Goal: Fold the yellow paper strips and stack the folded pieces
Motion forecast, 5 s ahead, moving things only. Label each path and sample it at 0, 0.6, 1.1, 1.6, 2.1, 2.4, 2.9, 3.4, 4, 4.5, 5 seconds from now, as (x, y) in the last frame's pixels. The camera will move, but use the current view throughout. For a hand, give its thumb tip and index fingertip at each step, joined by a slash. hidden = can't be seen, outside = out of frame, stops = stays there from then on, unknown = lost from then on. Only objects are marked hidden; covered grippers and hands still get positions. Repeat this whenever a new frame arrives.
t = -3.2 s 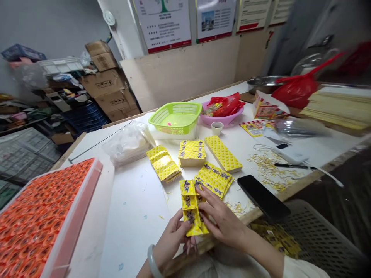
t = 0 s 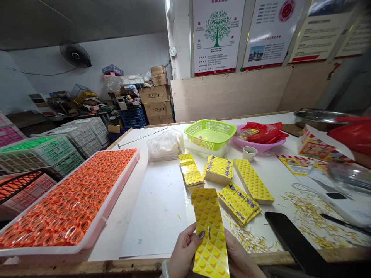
yellow patterned paper strip: (209, 233) (211, 239) (210, 241) (216, 244) (208, 221) (200, 207) stops
slotted yellow card with purple print: (239, 202) (239, 202) (239, 202) (239, 202) (239, 202) (235, 202) (218, 210) (217, 212) (228, 218) (231, 220) (232, 228)
left hand: (204, 234)/(210, 224) (198, 216)/(201, 220) (201, 219)/(203, 214) (207, 227)/(212, 219) (195, 206)/(191, 197) (190, 208)/(185, 194) (213, 205)/(203, 188) (209, 204)/(209, 195) (222, 214)/(215, 194) (219, 216)/(218, 203) (220, 215)/(228, 211)
right hand: (214, 226)/(205, 229) (212, 223)/(209, 219) (208, 223)/(212, 231) (215, 226)/(205, 231) (238, 201)/(246, 191) (242, 198)/(241, 197) (233, 209)/(236, 211) (228, 210)/(225, 193) (228, 216)/(217, 206) (231, 216)/(225, 206) (228, 228)/(224, 221)

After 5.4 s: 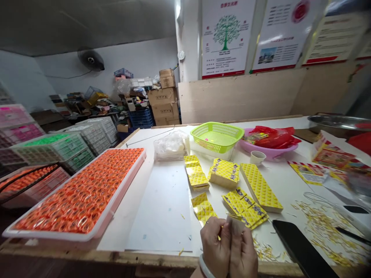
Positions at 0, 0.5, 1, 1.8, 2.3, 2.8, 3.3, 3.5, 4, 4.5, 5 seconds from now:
yellow patterned paper strip: (204, 211) (213, 231) (210, 227) (210, 221) (216, 227) (217, 227) (219, 230) (220, 230) (220, 232) (217, 223) (219, 226)
slotted yellow card with purple print: (235, 229) (231, 220) (213, 214) (208, 214) (208, 214) (206, 212) (211, 214) (210, 213) (208, 210) (210, 212) (210, 213)
left hand: (226, 224)/(232, 232) (215, 216)/(207, 203) (220, 230)/(216, 230) (214, 217)/(207, 202) (216, 217)/(216, 218) (216, 216)/(217, 219) (222, 217)/(223, 213) (224, 219)/(224, 215) (220, 217)/(221, 219) (196, 197)/(195, 203) (216, 214)/(214, 214)
right hand: (233, 230)/(230, 230) (236, 212)/(241, 222) (222, 208)/(227, 217) (217, 211)/(226, 218) (220, 211)/(230, 218) (220, 212)/(229, 219) (230, 213)/(234, 220) (228, 211)/(233, 219) stops

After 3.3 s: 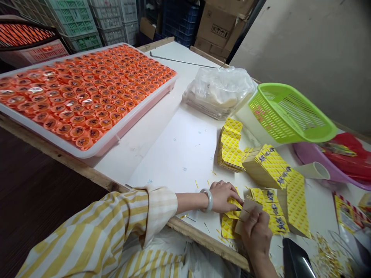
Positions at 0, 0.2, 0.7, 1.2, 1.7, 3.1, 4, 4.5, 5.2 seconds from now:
yellow patterned paper strip: (230, 217) (230, 217) (229, 218) (228, 206) (229, 210) (229, 218) (229, 224) stops
slotted yellow card with purple print: (246, 215) (247, 214) (244, 210) (243, 211) (243, 211) (236, 212) (238, 223) (238, 228) (238, 228)
left hand: (241, 210)/(243, 205) (243, 212)/(242, 207) (241, 210)/(238, 209) (222, 175)/(216, 178) (231, 200)/(227, 196) (227, 201)/(239, 193) (233, 211)/(246, 195) (235, 221)/(246, 195) (235, 224)/(249, 199)
right hand: (252, 211)/(250, 217) (253, 209)/(251, 217) (247, 205)/(246, 212) (249, 206)/(246, 211) (248, 206)/(246, 210) (235, 201)/(237, 202) (237, 213)/(242, 225) (239, 230)/(249, 232) (234, 234)/(231, 238)

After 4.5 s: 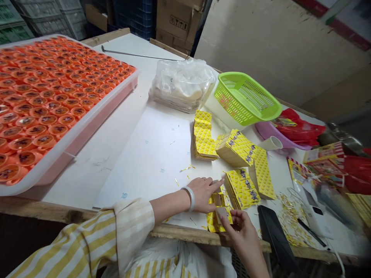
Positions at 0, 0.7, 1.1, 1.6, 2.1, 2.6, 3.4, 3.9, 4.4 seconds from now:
yellow patterned paper strip: (215, 211) (216, 210) (214, 211) (216, 211) (215, 212) (214, 211) (215, 211) (216, 211) (226, 207)
slotted yellow card with purple print: (221, 212) (222, 212) (221, 215) (223, 213) (221, 210) (219, 209) (220, 209) (221, 210) (230, 208)
left hand: (217, 207)/(224, 180) (218, 210)/(227, 183) (216, 212)/(227, 184) (215, 209)/(228, 184) (220, 208)/(219, 188) (214, 211)/(216, 205) (215, 209)/(222, 207) (215, 208)/(222, 208) (222, 212)/(220, 182)
right hand: (221, 214)/(231, 213) (219, 219)/(217, 223) (219, 222)/(220, 220) (229, 222)/(226, 207) (229, 213)/(224, 205) (225, 218)/(219, 208) (225, 215)/(218, 205) (224, 215)/(218, 206) (235, 215)/(234, 213)

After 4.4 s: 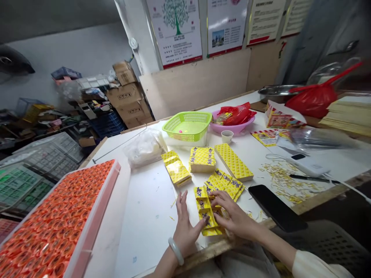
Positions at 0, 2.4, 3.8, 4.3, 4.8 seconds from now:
slotted yellow card with purple print: (225, 185) (241, 224) (209, 229) (209, 224) (209, 223)
left hand: (205, 217)/(193, 195) (215, 194)/(205, 203) (184, 217)/(186, 216) (192, 220)/(193, 214) (200, 214)/(199, 209)
right hand: (216, 213)/(212, 211) (282, 222)/(286, 197) unknown

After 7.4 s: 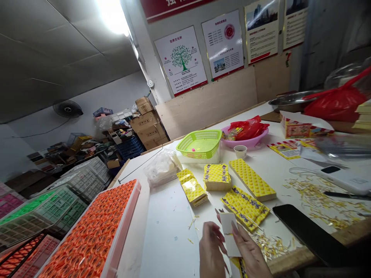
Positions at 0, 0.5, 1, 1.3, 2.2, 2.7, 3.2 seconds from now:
slotted yellow card with purple print: (231, 239) (238, 233) (239, 232) (228, 233) (224, 239) stops
yellow patterned paper strip: (192, 186) (192, 186) (191, 186) (190, 186) (197, 231) (195, 244) (201, 249)
left hand: (210, 227)/(220, 232) (223, 222)/(229, 230) (190, 191)/(189, 194) (186, 192)/(185, 192) (196, 237)/(202, 233) (190, 226)/(193, 219) (200, 232)/(205, 223)
right hand: (233, 227)/(224, 218) (236, 232)/(234, 230) (234, 225)/(232, 228) (224, 222)/(224, 225) (200, 227)/(201, 216) unknown

